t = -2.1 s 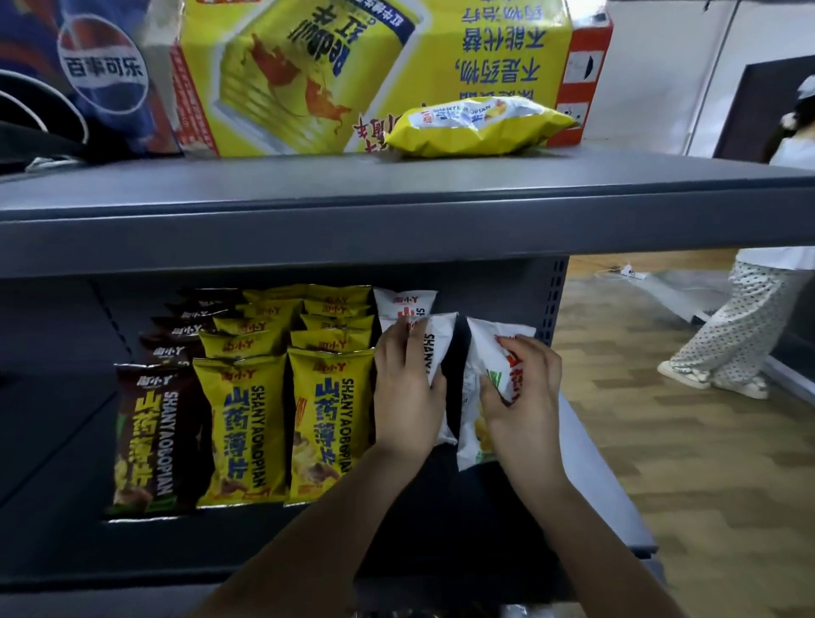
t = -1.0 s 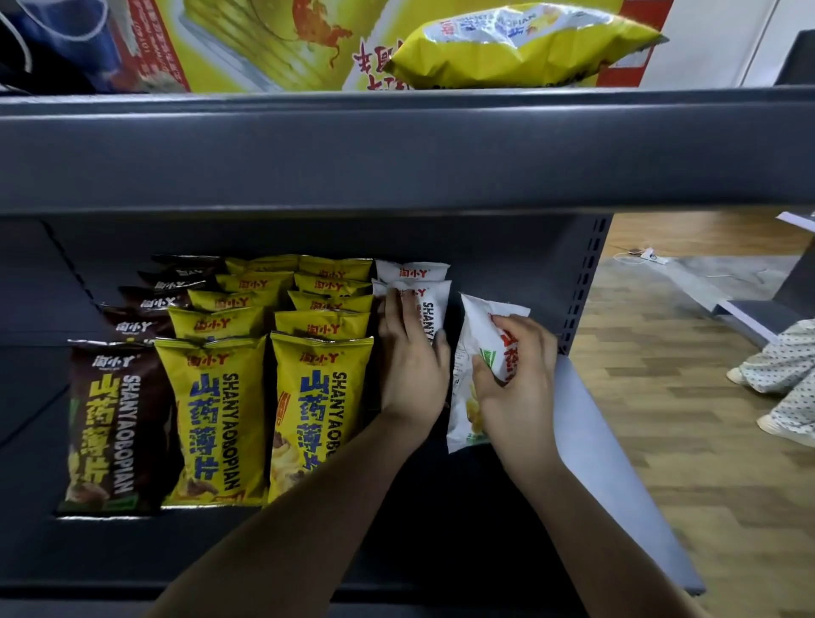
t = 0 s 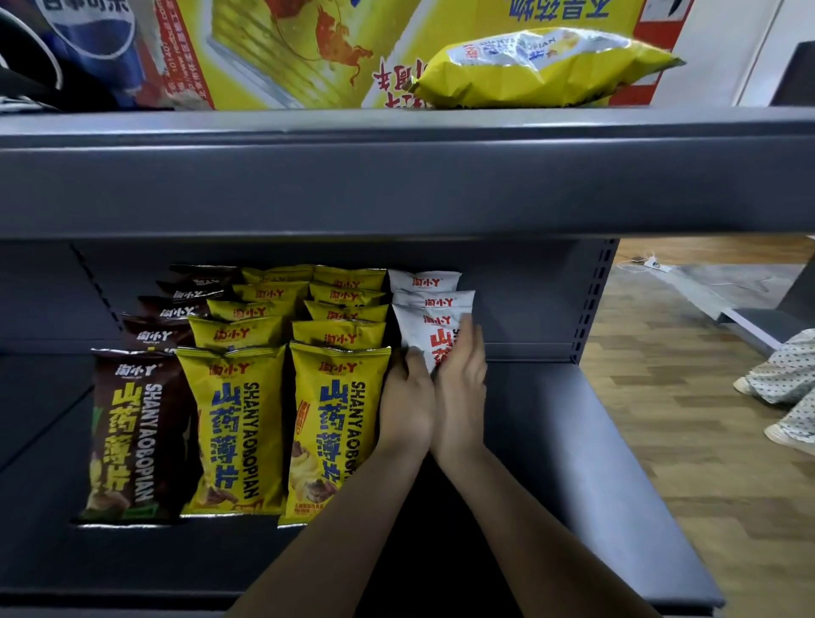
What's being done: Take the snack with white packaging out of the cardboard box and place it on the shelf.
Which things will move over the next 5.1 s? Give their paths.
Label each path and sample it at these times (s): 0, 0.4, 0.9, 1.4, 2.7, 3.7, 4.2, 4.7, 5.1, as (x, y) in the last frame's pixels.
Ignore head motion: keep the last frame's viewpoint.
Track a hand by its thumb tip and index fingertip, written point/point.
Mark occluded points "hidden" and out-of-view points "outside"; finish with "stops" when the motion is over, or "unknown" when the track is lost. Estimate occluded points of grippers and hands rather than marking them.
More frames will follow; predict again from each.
white snack bag: (433, 357) (433, 353) (437, 359) (427, 354) (420, 325) stops
left hand: (415, 346)/(423, 340) (441, 326)/(418, 317) (434, 305)/(407, 345) (433, 342)/(417, 352) outside unknown
right hand: (409, 352)/(463, 314) (436, 339)/(432, 331) (430, 383)/(441, 342) (433, 382)/(432, 367) outside unknown

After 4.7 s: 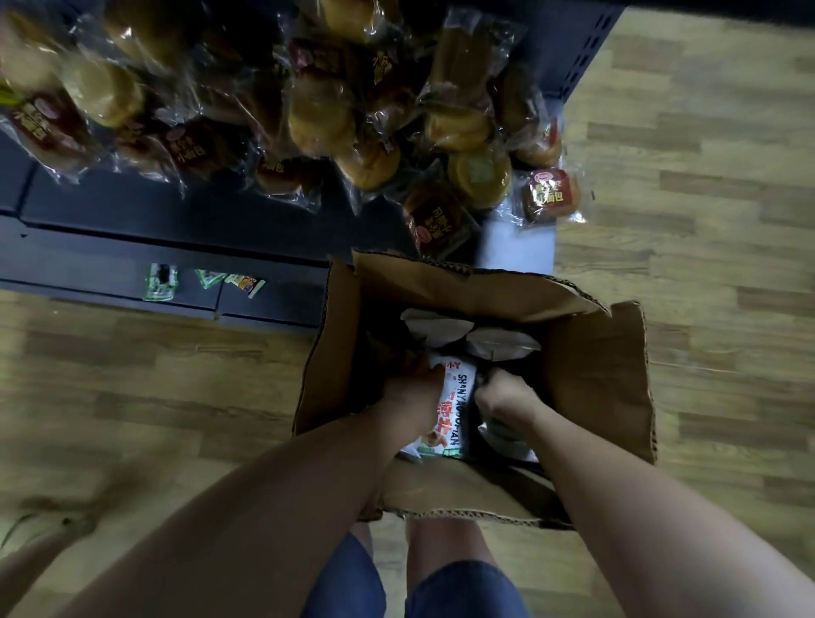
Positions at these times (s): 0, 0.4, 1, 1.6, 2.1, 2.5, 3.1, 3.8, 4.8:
white snack bag: (442, 406) (441, 403) (445, 392) (305, 409) hidden hidden hidden hidden hidden
white snack bag: (504, 426) (511, 437) (510, 469) hidden hidden hidden hidden hidden hidden
left hand: (419, 456)/(424, 407) (448, 373)/(446, 338) (468, 381)/(476, 305) (363, 367)/(316, 221) unknown
right hand: (467, 386)/(476, 387) (474, 418)/(485, 388) (495, 369)/(504, 332) (539, 426)/(646, 339) unknown

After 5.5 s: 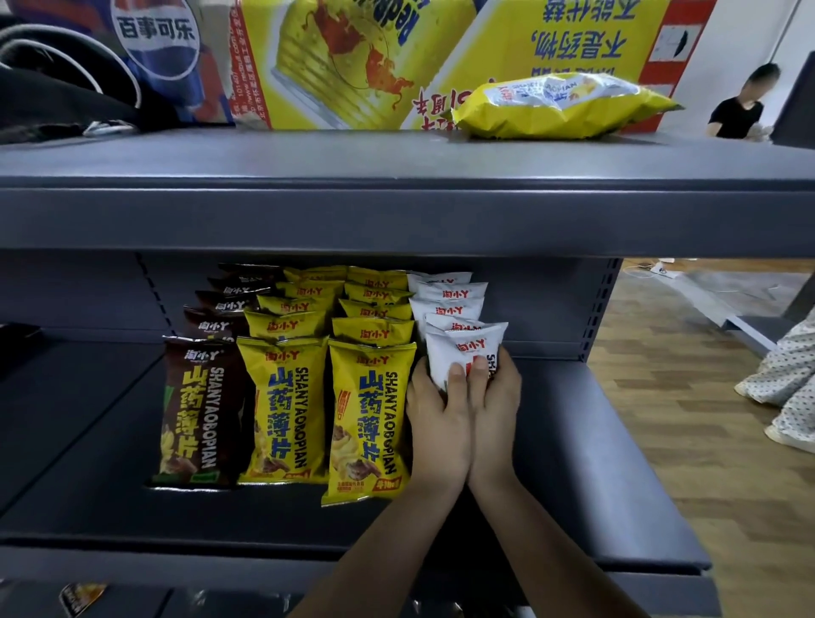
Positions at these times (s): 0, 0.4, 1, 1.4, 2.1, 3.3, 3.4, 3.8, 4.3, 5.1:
white snack bag: (463, 382) (468, 390) (476, 396) (475, 397) (473, 406) (462, 403) (461, 404) (458, 402) (453, 395) (453, 395)
yellow snack bag: (368, 419) (368, 419) (368, 419) (368, 419) (368, 419) (367, 421) (366, 415) (374, 401) stops
left hand: (465, 356)/(441, 351) (479, 363)/(427, 339) (449, 339)/(432, 344) (460, 336)/(434, 336) (447, 326)/(437, 324) (367, 498)/(365, 414) (369, 488)/(364, 414) (375, 480)/(373, 397) (368, 509)/(373, 454) outside
right hand: (466, 358)/(478, 346) (499, 344)/(480, 337) (479, 356)/(474, 341) (470, 376)/(470, 363) (457, 384)/(465, 368) (441, 467)/(462, 402) (443, 468)/(464, 405) (442, 466)/(466, 403) (494, 465)/(491, 445) outside

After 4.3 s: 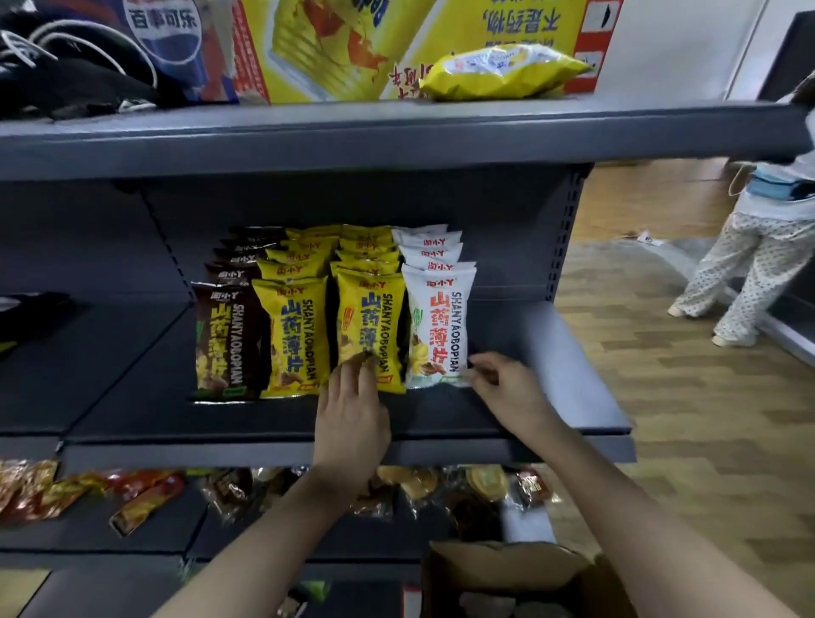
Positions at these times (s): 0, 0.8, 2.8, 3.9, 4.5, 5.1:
white snack bag: hidden outside outside (494, 557) (479, 353) (528, 272)
white snack bag: hidden outside outside (592, 601) (549, 368) (588, 288)
left hand: (367, 403)/(370, 366) (502, 613)/(504, 598) outside (494, 577)/(496, 521) (491, 375)/(491, 327) (540, 280)/(537, 253)
right hand: (467, 370)/(465, 358) (559, 612)/(555, 609) outside (564, 555)/(587, 502) (542, 353)/(576, 317) (571, 288)/(600, 256)

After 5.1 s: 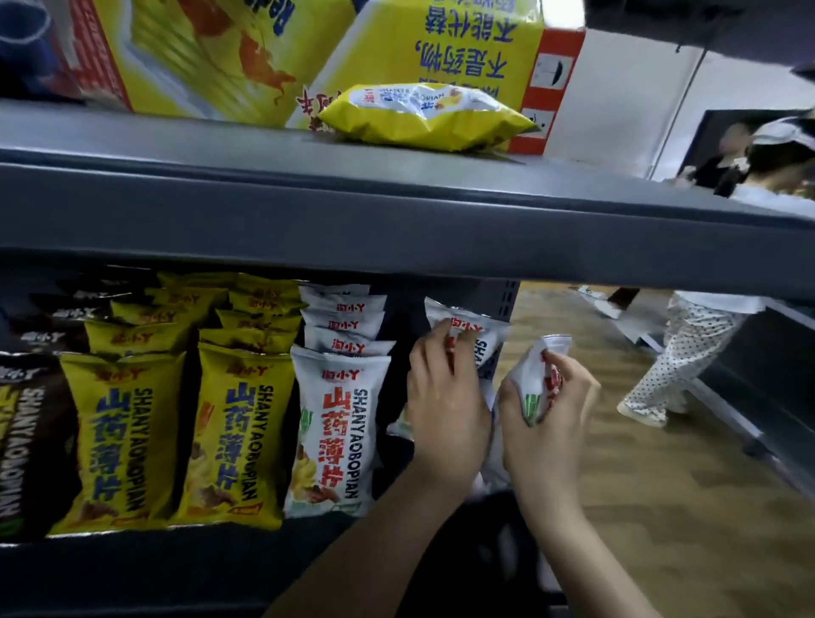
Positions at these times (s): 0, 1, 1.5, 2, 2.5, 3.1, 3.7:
white snack bag: (456, 363) (419, 333) (417, 299) stops
white snack bag: (526, 405) (480, 386) (435, 343) (425, 348) (418, 346) (417, 346) (413, 364)
left hand: (471, 374)/(470, 337) (432, 345)/(411, 314) (436, 356)/(430, 333) (428, 351)/(407, 343) (441, 348)/(402, 348) (440, 377)/(395, 347) (415, 559)/(435, 512)
right hand: (508, 387)/(543, 352) (468, 363)/(490, 336) (417, 342)/(436, 311) (415, 363)/(445, 330) (397, 360)/(421, 337) (416, 387)/(418, 374) (479, 532)/(464, 519)

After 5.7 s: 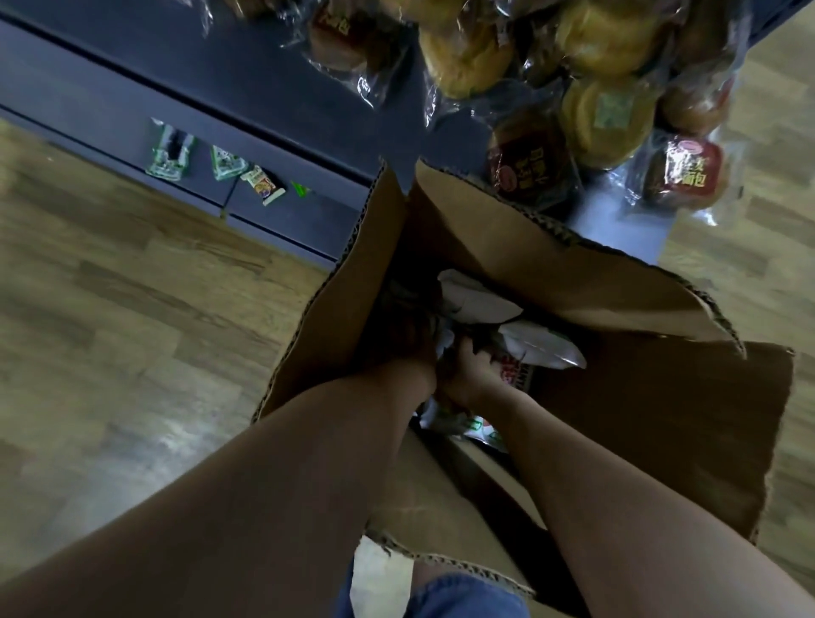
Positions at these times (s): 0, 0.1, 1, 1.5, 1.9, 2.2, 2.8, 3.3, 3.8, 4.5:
white snack bag: hidden (432, 364) (448, 389) (560, 430) hidden hidden hidden hidden hidden hidden
white snack bag: (486, 400) (484, 400) (492, 414) (652, 505) hidden hidden hidden hidden hidden hidden
right hand: (437, 372)/(463, 332) (430, 376)/(463, 331) (471, 399)/(476, 372) (598, 388)/(632, 338) unknown

